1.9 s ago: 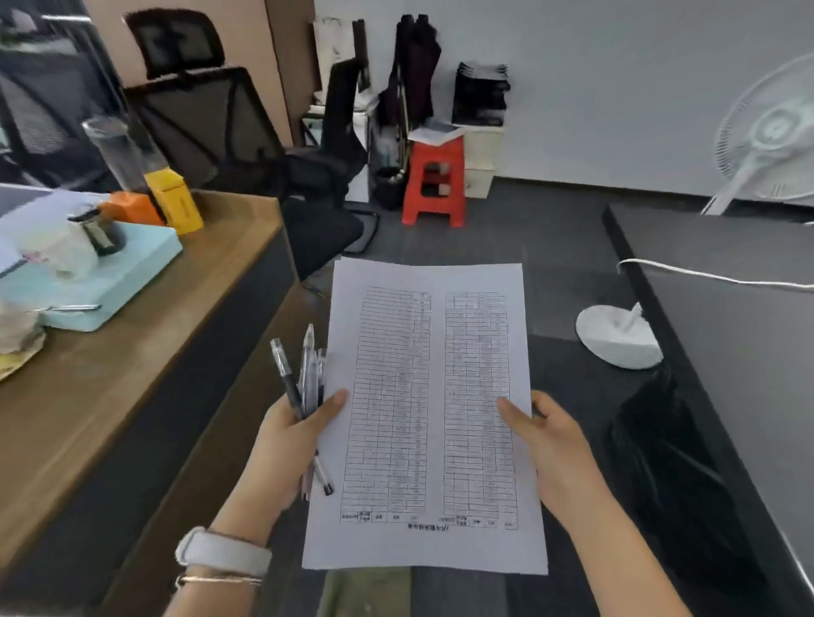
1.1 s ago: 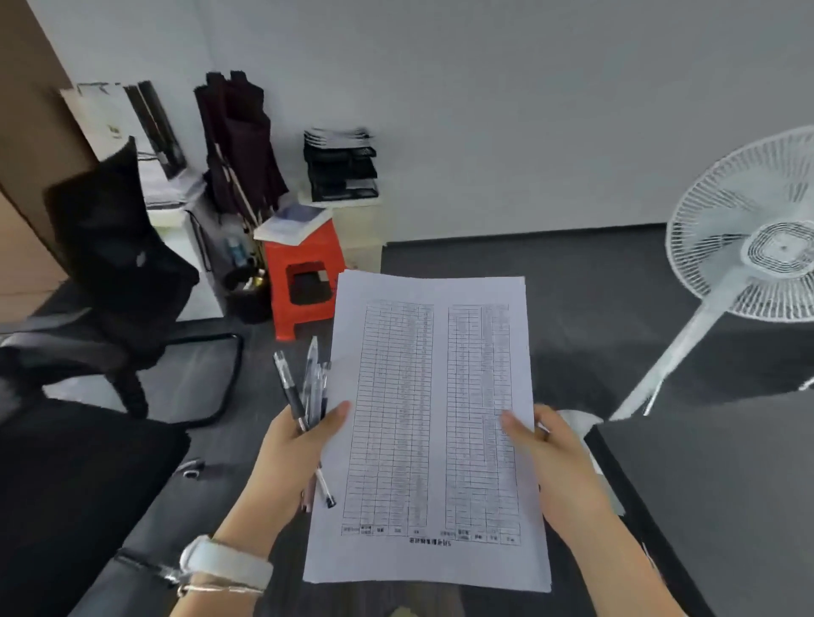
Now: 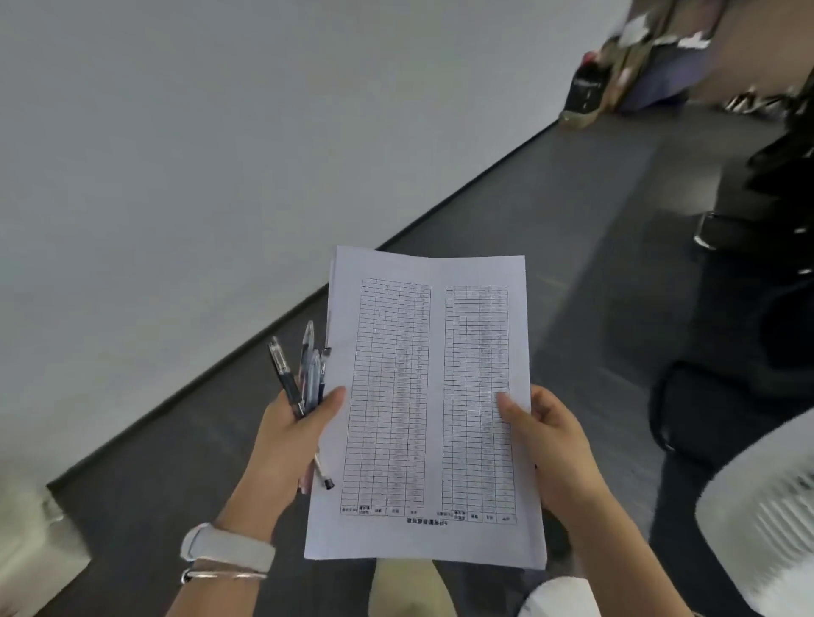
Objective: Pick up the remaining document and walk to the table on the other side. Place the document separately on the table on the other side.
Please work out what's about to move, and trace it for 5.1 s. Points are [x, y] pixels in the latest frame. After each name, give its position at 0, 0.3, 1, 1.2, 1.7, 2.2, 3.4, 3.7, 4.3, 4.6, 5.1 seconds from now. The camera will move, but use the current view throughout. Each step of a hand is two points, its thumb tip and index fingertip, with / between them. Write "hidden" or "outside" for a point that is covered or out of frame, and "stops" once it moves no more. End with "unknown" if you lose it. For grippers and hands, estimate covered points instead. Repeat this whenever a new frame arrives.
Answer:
stack of white papers: [427, 407] [481, 244] [627, 143] [671, 140] [787, 120] outside outside outside outside outside outside
sheet with printed tables: [429, 407] [484, 230] [630, 118] [675, 115] [795, 94] outside outside outside outside outside outside
bunch of pens: [305, 388] [404, 223] [587, 126] [635, 123] [750, 106] outside outside outside outside stops
left hand: [344, 392]/[343, 385] [430, 228]/[426, 230] [601, 130]/[599, 132] [648, 128]/[645, 129] [763, 109]/[761, 113] outside outside outside outside outside outside
right hand: [501, 396]/[494, 396] [532, 249]/[529, 251] [661, 151]/[659, 154] [704, 147]/[702, 151] outside outside outside outside outside outside outside

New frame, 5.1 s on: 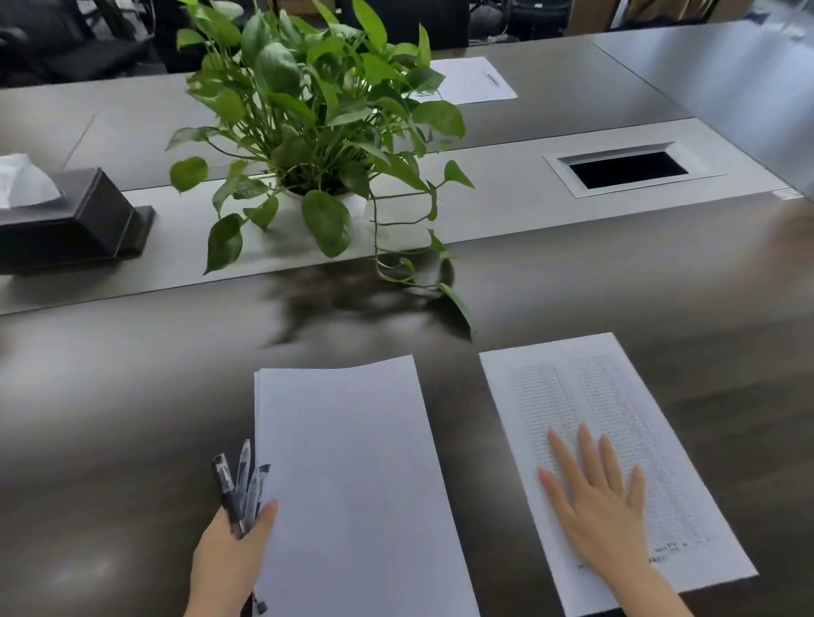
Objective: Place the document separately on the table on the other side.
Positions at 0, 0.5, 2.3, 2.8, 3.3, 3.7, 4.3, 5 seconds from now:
stack of white papers: [354, 491] [334, 506] hidden [296, 519] [285, 531] [248, 555] [248, 555] [239, 573]
sheet with printed tables: [604, 464] [648, 444] stops
blank white sheet: [354, 491] [334, 506] [495, 484] [498, 492] [495, 493] [465, 507] stops
sheet with sparse printed text: hidden hidden hidden [296, 519] [285, 531] [248, 555] [248, 555] [239, 573]
bunch of pens: [242, 494] [216, 523] hidden [172, 560] [154, 567] [232, 556] [161, 560] [150, 583]
black gel pen: hidden hidden hidden hidden hidden [251, 553] [437, 482] [432, 483]
left hand: [280, 500]/[258, 487] [258, 524]/[238, 512] unknown
right hand: [550, 472]/[566, 423] [507, 446]/[534, 426] [527, 472]/[543, 426] [536, 479]/[546, 433] [526, 464]/[543, 418] [240, 609]/[227, 604] [435, 492]/[439, 487] [383, 522]/[404, 492]

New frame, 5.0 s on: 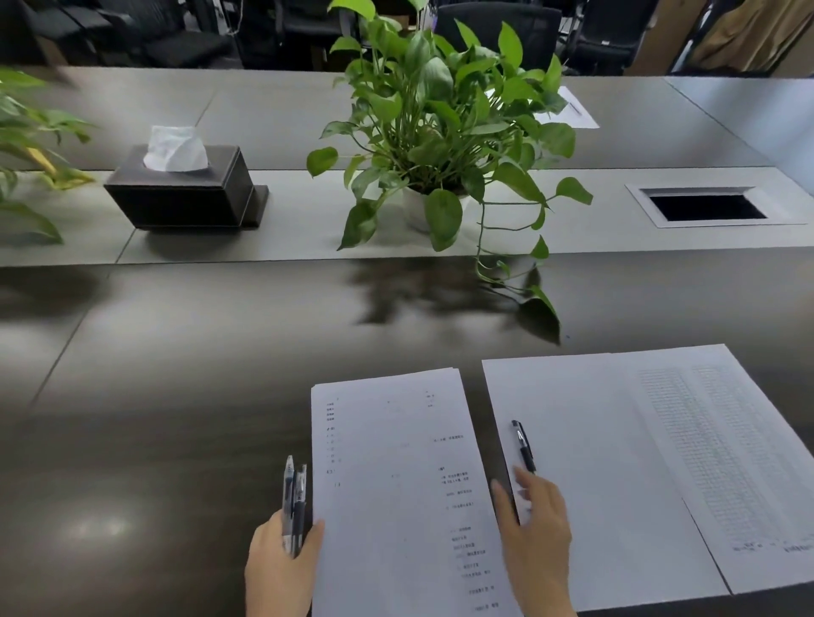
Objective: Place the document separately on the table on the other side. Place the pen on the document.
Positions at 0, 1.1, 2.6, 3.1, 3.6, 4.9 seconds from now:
stack of white papers: [407, 499] [385, 526] hidden hidden hidden outside
sheet with sparse printed text: [407, 499] [391, 520] hidden hidden hidden outside
bunch of pens: [294, 506] [305, 511] hidden hidden hidden outside
right hand: [492, 489]/[508, 467] [452, 493]/[462, 485] unknown

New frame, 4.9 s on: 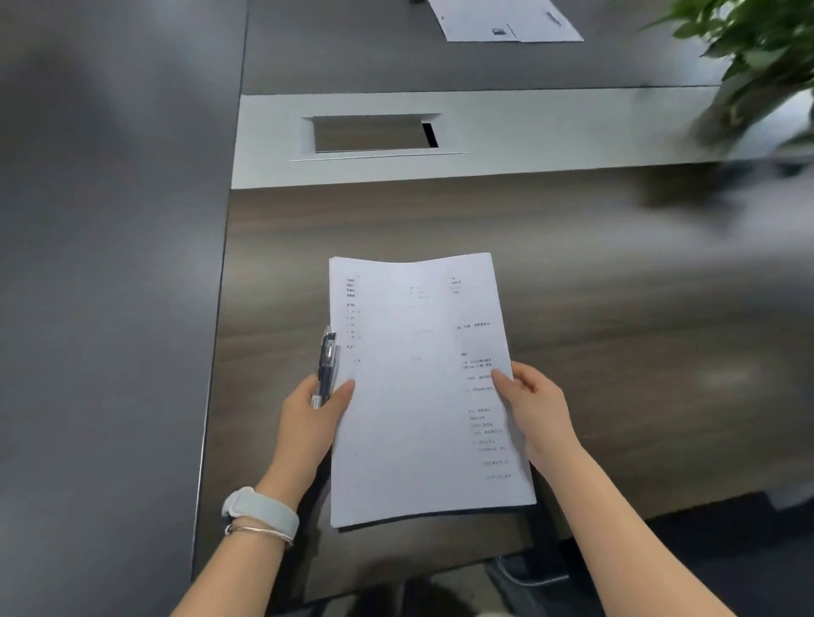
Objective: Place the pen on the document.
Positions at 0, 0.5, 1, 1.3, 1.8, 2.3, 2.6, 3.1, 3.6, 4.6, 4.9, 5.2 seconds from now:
stack of white papers: [424, 387] [445, 369] [444, 380] [443, 384] [455, 375] [463, 370] [463, 373] [457, 379] [440, 385] [448, 347] stops
sheet with sparse printed text: [424, 387] [437, 376] [437, 385] [457, 379] [619, 365] [685, 343] [720, 342] [733, 342] [733, 342] [749, 336] [760, 341] [762, 340]
blank white sheet: hidden hidden hidden hidden [454, 375] [461, 371] [462, 374] [455, 379] [439, 384] [632, 349] [651, 346] [660, 348]
bunch of pens: [326, 369] [365, 362] [354, 380] [359, 372] [441, 357] [435, 347] [426, 352] [401, 373] [358, 400] [624, 369] [637, 364] [646, 363]
left hand: [352, 378]/[351, 373] [381, 367]/[380, 385] [374, 386]/[365, 402] [378, 378]/[371, 382] [465, 367]/[422, 335] [450, 353]/[445, 343] [440, 355]/[437, 346] [415, 378]/[407, 370] [383, 404]/[349, 397] [640, 397]/[611, 331] [649, 388]/[623, 326] [656, 389]/[632, 326]
right hand: [493, 369]/[488, 367] [498, 353]/[508, 352] [509, 357]/[508, 372] [532, 347]/[527, 355] [701, 325]/[696, 325] [710, 315]/[719, 305] [678, 348]/[683, 319] [675, 329]/[690, 313] [496, 359]/[503, 373] [705, 329]/[714, 321] [741, 344]/[743, 323] [738, 346]/[740, 325]

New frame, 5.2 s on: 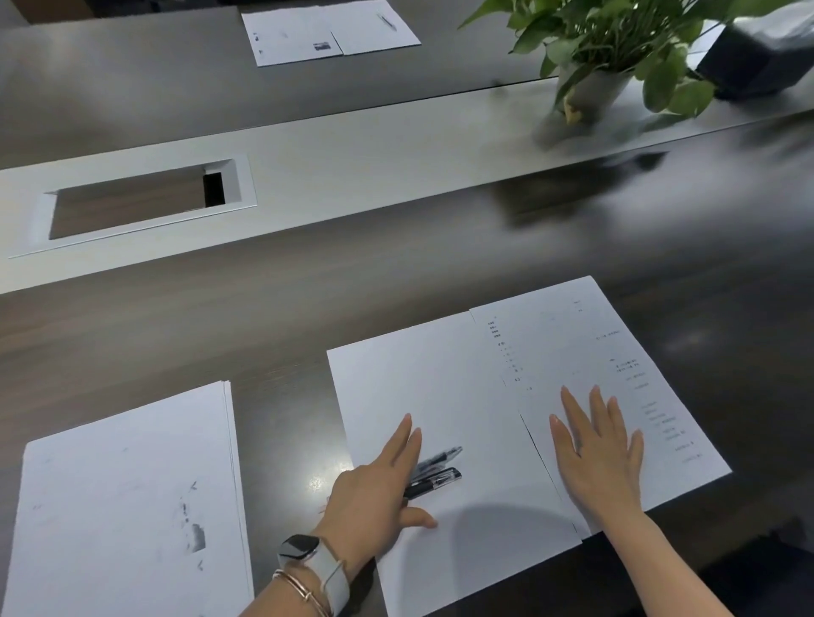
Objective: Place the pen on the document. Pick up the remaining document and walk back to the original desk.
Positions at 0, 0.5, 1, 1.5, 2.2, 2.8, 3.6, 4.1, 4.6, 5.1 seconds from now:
stack of white papers: [130, 509] [130, 509] [130, 509] [130, 509] [158, 567] [155, 585] outside hidden hidden hidden
blank white sheet: [445, 452] [447, 451] [463, 436] [463, 436] [463, 436] [463, 436] [463, 436] [463, 436] hidden hidden
bunch of pens: [432, 473] [433, 467] [309, 490] [57, 559] [4, 611] [17, 614] outside hidden hidden hidden
black gel pen: hidden hidden [296, 512] [337, 477] [286, 529] [286, 529] [286, 529] hidden hidden hidden
left hand: [440, 513]/[422, 419] [450, 502]/[427, 414] [339, 457]/[363, 457] [83, 547]/[99, 551] [44, 611]/outside [64, 615]/outside outside unknown
right hand: [553, 422]/[567, 384] [547, 413]/[568, 376] [329, 497]/[321, 506] [377, 465]/[383, 455] [250, 531]/[279, 486] [195, 544]/[236, 518] outside unknown

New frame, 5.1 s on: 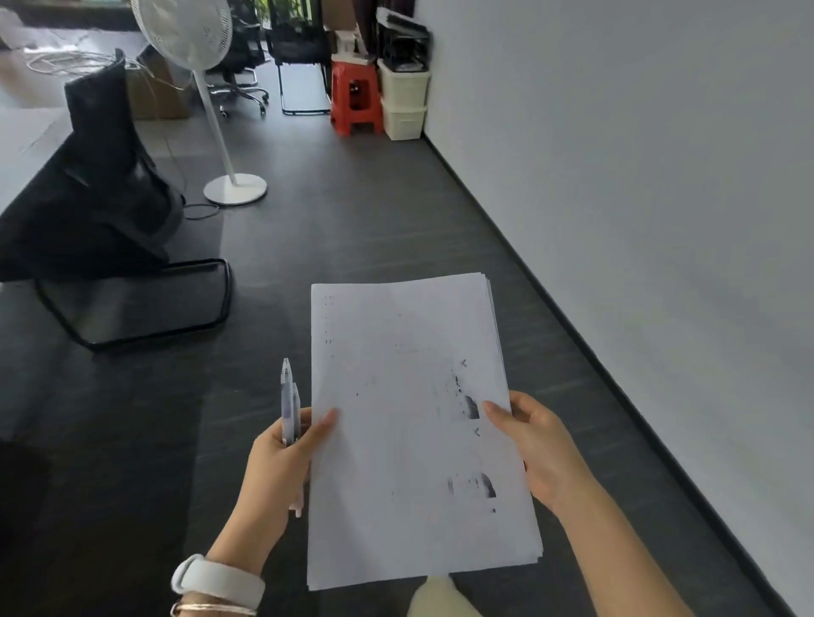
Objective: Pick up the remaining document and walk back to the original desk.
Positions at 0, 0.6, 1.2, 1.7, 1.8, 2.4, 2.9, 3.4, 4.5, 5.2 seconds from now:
stack of white papers: [417, 427] [395, 160] [359, 81] [332, 43] [324, 39] [280, 14] outside outside outside outside
bunch of pens: [290, 407] [334, 143] [317, 67] [299, 31] [292, 28] [251, 7] outside outside outside outside
left hand: [335, 414]/[338, 414] [357, 147]/[357, 150] [332, 69]/[332, 75] [311, 33]/[312, 37] [305, 31]/[305, 34] [262, 8]/[261, 13] outside outside outside outside
right hand: [482, 404]/[479, 396] [427, 148]/[425, 145] [379, 72]/[378, 72] [348, 36]/[347, 36] [340, 32]/[339, 32] [292, 8]/[291, 8] outside outside outside outside

